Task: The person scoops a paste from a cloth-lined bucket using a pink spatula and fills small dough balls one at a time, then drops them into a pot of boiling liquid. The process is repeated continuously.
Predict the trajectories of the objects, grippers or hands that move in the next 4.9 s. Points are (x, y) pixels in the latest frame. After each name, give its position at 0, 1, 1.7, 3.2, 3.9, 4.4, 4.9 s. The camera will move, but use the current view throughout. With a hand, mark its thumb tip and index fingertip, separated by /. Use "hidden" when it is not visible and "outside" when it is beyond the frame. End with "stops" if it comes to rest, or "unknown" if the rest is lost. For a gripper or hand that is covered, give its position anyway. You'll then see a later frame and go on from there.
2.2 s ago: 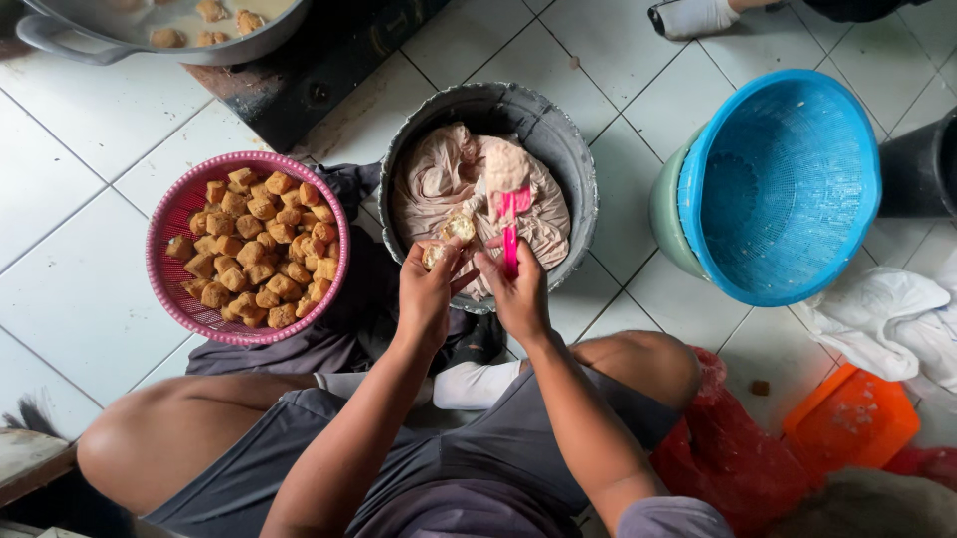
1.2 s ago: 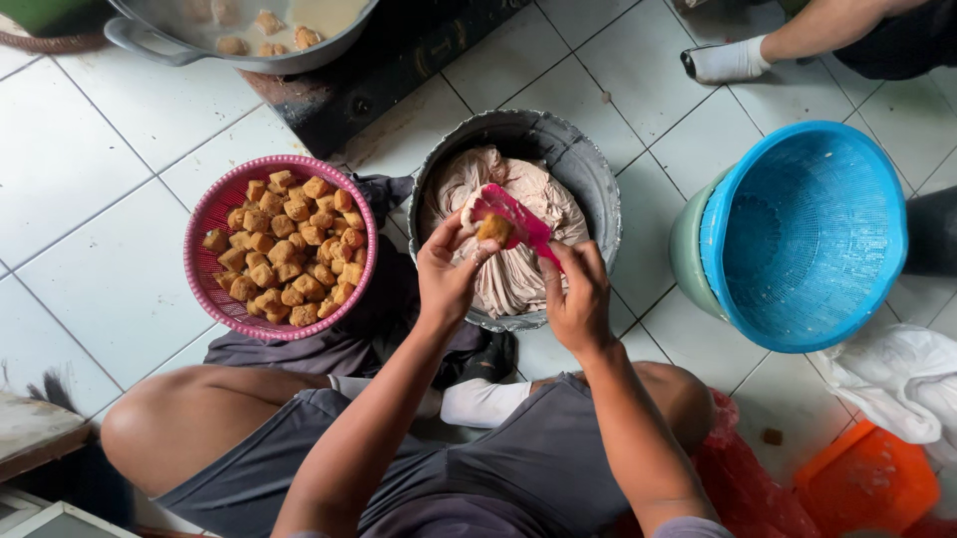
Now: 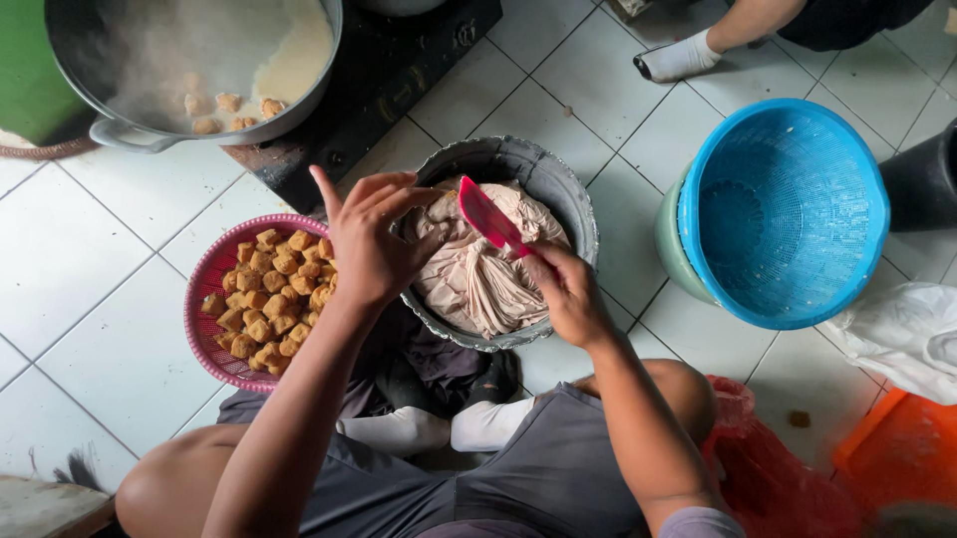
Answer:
pink spatula: (498, 224) (517, 293) (535, 273) (505, 278) (485, 301) (487, 298) (507, 292)
golden dough ball: (440, 209) (207, 135) hidden hidden hidden hidden hidden
golden dough ball: hidden hidden hidden (459, 320) (432, 271) (450, 312) (452, 277)
left hand: (445, 235)/(434, 198) (214, 163)/(226, 161) (272, 319)/(266, 316) (464, 335)/(446, 305) (428, 275)/(427, 275) (444, 320)/(445, 272) (476, 292)/(469, 261)
right hand: (527, 260)/(516, 253) (529, 315)/(508, 323) (545, 299)/(522, 301) (474, 322)/(475, 315) (499, 312)/(465, 334) (505, 322)/(494, 322) (516, 309)/(518, 302)

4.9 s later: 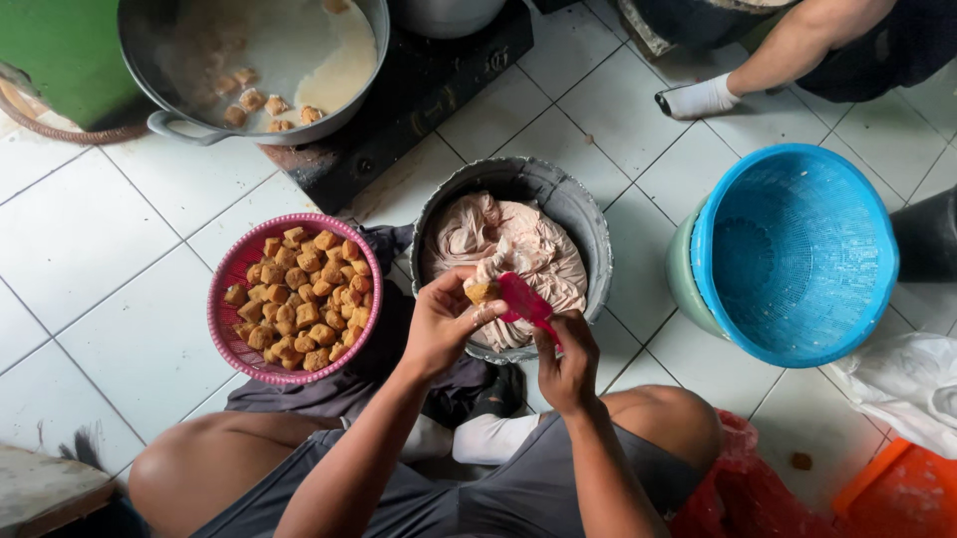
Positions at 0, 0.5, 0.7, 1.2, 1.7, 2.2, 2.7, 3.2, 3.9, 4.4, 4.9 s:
pink spatula: (531, 306) (507, 292) (533, 282) (537, 300) (551, 310) (527, 227) (499, 221) (516, 228) (528, 267) (506, 306) (527, 302)
golden dough ball: (480, 287) (480, 269) (480, 261) (455, 239) (272, 124) hidden hidden hidden hidden hidden hidden
golden dough ball: hidden hidden hidden hidden hidden hidden hidden (407, 297) (514, 306) (468, 276) (489, 293)
left hand: (502, 303)/(497, 273) (453, 251)/(471, 228) (469, 266)/(475, 242) (468, 248)/(466, 236) (282, 159)/(253, 150) (324, 292)/(308, 278) (322, 297)/(313, 297) (401, 290)/(393, 306) (493, 311)/(498, 317) (470, 285)/(469, 286) (483, 313)/(468, 261)
right hand: (538, 323)/(541, 317) (534, 316)/(539, 302) (548, 311)/(541, 307) (546, 317)/(520, 336) (557, 322)/(534, 335) (537, 251)/(539, 236) (504, 227)/(495, 229) (513, 254)/(511, 254) (520, 310)/(514, 310) (522, 333)/(505, 333) (541, 331)/(543, 319)

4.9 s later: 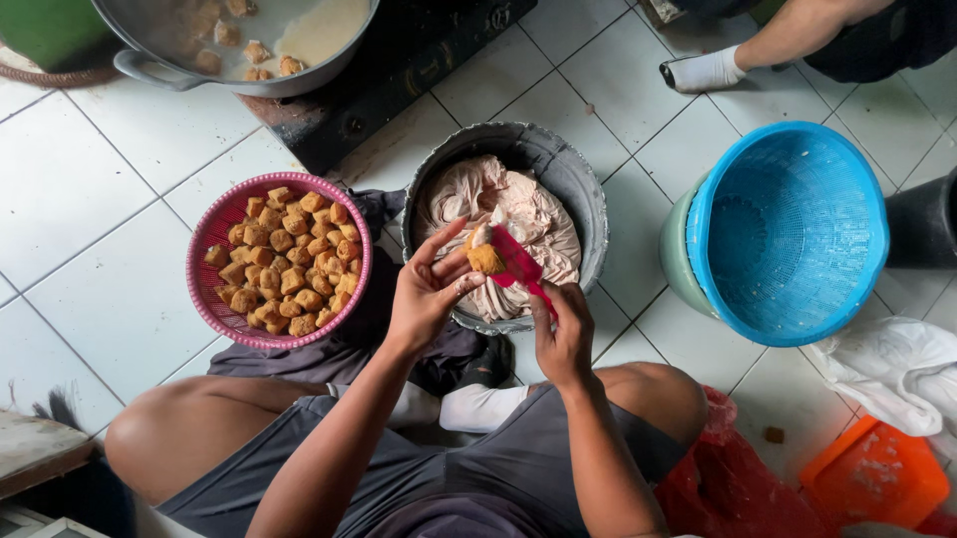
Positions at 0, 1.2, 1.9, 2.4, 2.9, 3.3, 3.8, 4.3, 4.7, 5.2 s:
pink spatula: (522, 267) (486, 287) (531, 267) (544, 201) (496, 200) (506, 191) (537, 240) (546, 258) (533, 264) (528, 267)
golden dough ball: (484, 257) (459, 245) (233, 44) hidden hidden hidden hidden hidden hidden hidden
golden dough ball: hidden hidden hidden hidden hidden hidden (486, 274) (510, 290) (473, 254) (498, 258)
left hand: (477, 277)/(463, 223) (466, 261)/(453, 237) (269, 133)/(260, 121) (342, 276)/(322, 266) (352, 283)/(340, 267) (331, 272)/(321, 266) (477, 276)/(489, 247) (508, 299)/(510, 280) (470, 254)/(477, 259) (498, 294)/(488, 226)
right hand: (535, 297)/(537, 285) (509, 310)/(494, 315) (538, 292)/(518, 295) (556, 214)/(558, 215) (499, 200)/(498, 214) (506, 208)/(496, 203) (503, 284)/(505, 272) (513, 292)/(515, 282) (527, 296)/(509, 303) (546, 294)/(538, 281)

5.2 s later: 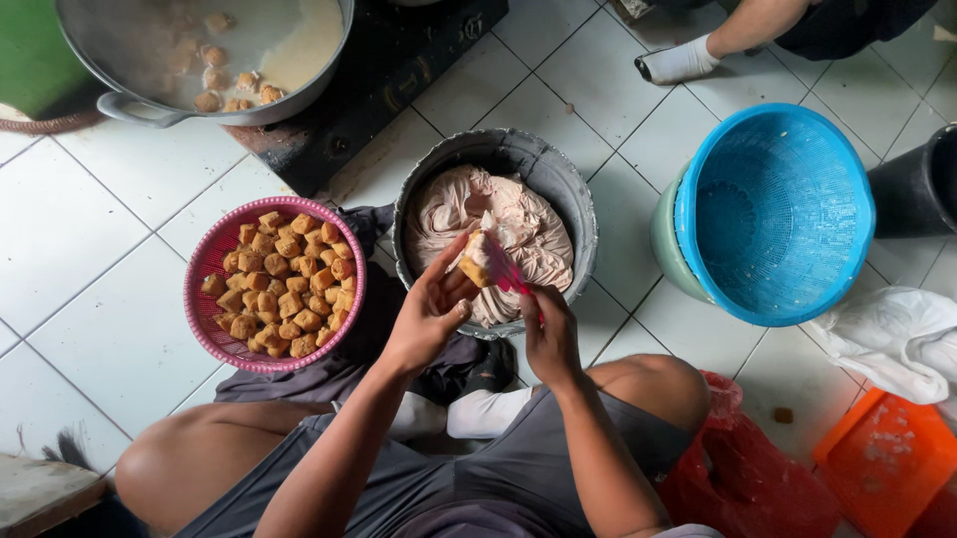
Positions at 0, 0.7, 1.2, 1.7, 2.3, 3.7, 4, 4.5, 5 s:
pink spatula: (507, 272) (518, 284) (509, 291) (491, 301) (515, 292) (524, 249) (540, 254) (518, 285) (508, 274)
golden dough ball: (476, 266) (445, 256) (453, 280) (428, 244) hidden hidden hidden hidden hidden
golden dough ball: hidden hidden hidden hidden hidden (484, 301) (492, 302) (459, 267) (485, 283)
left hand: (477, 300)/(464, 235) (452, 271)/(443, 245) (452, 283)/(451, 262) (432, 259)/(436, 248) (262, 155)/(214, 149) (472, 348)/(498, 330) (488, 335)/(475, 306) (465, 271)/(458, 276) (486, 294)/(489, 259)
right hand: (526, 297)/(519, 285) (538, 304)/(542, 291) (532, 316)/(531, 304) (505, 319)/(482, 331) (530, 310)/(504, 322) (496, 314)/(498, 292) (512, 300)/(507, 291) (531, 303)/(491, 312) (523, 305)/(517, 300)

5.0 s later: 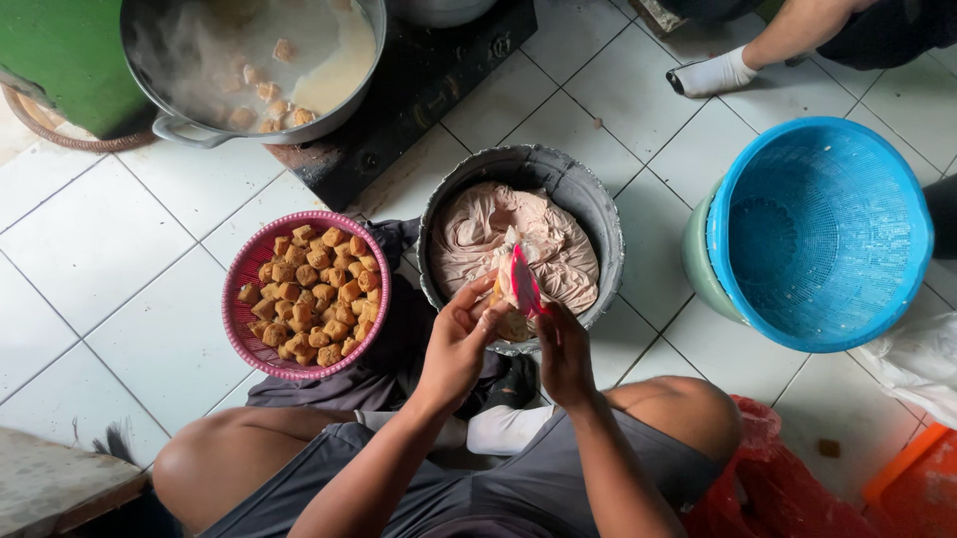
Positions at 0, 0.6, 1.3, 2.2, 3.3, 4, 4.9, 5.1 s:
pink spatula: (525, 285) (527, 286) (533, 278) (557, 291) (518, 204) (524, 225) (541, 255) (530, 259)
golden dough ball: (501, 294) (475, 271) (483, 273) (307, 166) hidden hidden hidden hidden
golden dough ball: hidden hidden hidden hidden hidden (353, 290) (491, 295) (491, 301)
left hand: (501, 306)/(505, 271) (486, 284)/(476, 256) (472, 287)/(477, 256) (314, 184)/(317, 176) (351, 317)/(336, 303) (351, 287)/(352, 283) (471, 292)/(476, 279) (486, 302)/(498, 299)
right hand: (540, 316)/(534, 311) (544, 305)/(548, 297) (554, 307)/(547, 306) (567, 303)/(546, 318) (527, 212)/(520, 210) (531, 241)/(524, 239) (518, 292)/(513, 288) (514, 300)/(509, 297)

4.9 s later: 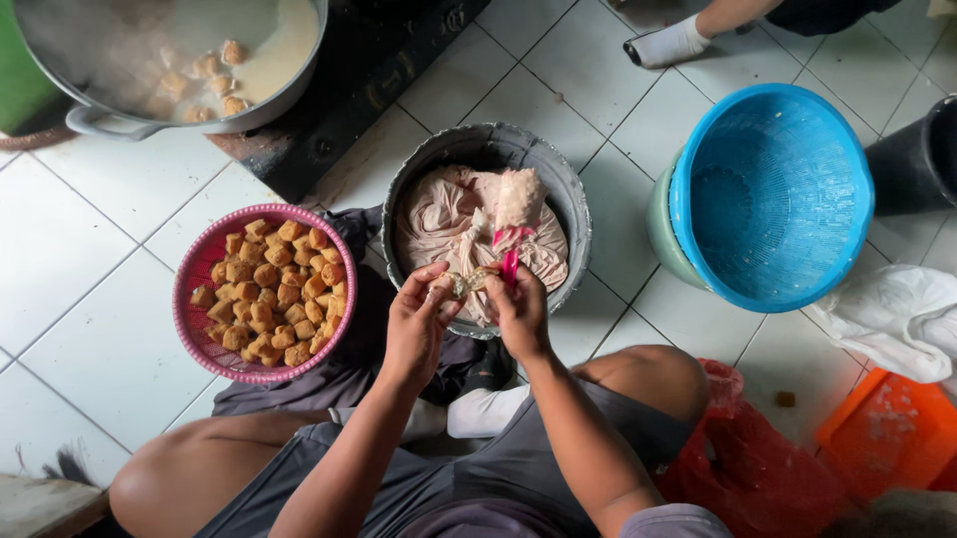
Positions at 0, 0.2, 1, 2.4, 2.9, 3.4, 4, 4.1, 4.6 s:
pink spatula: (513, 239) (502, 244) (492, 263) (491, 279) (495, 289) (501, 264) (522, 271) (506, 269) (498, 254)
golden dough ball: (464, 282) (464, 289) (435, 268) (438, 274) (321, 212) hidden hidden hidden hidden
golden dough ball: hidden hidden hidden hidden hidden hidden hidden (350, 258) (454, 299)
left hand: (443, 281)/(447, 267) (460, 290)/(471, 286) (453, 288)/(434, 231) (437, 286)/(441, 261) (335, 207)/(337, 213) (323, 293)/(288, 269) (296, 262)/(282, 247) (358, 266)/(356, 253) (452, 293)/(455, 303)
right hand: (491, 278)/(486, 274) (487, 286)/(482, 283) (515, 285)/(515, 272) (519, 307)/(509, 300) (518, 311)/(502, 322) (516, 279)/(490, 296) (524, 296)/(510, 310) (496, 306)/(489, 310) (483, 295)/(478, 300)

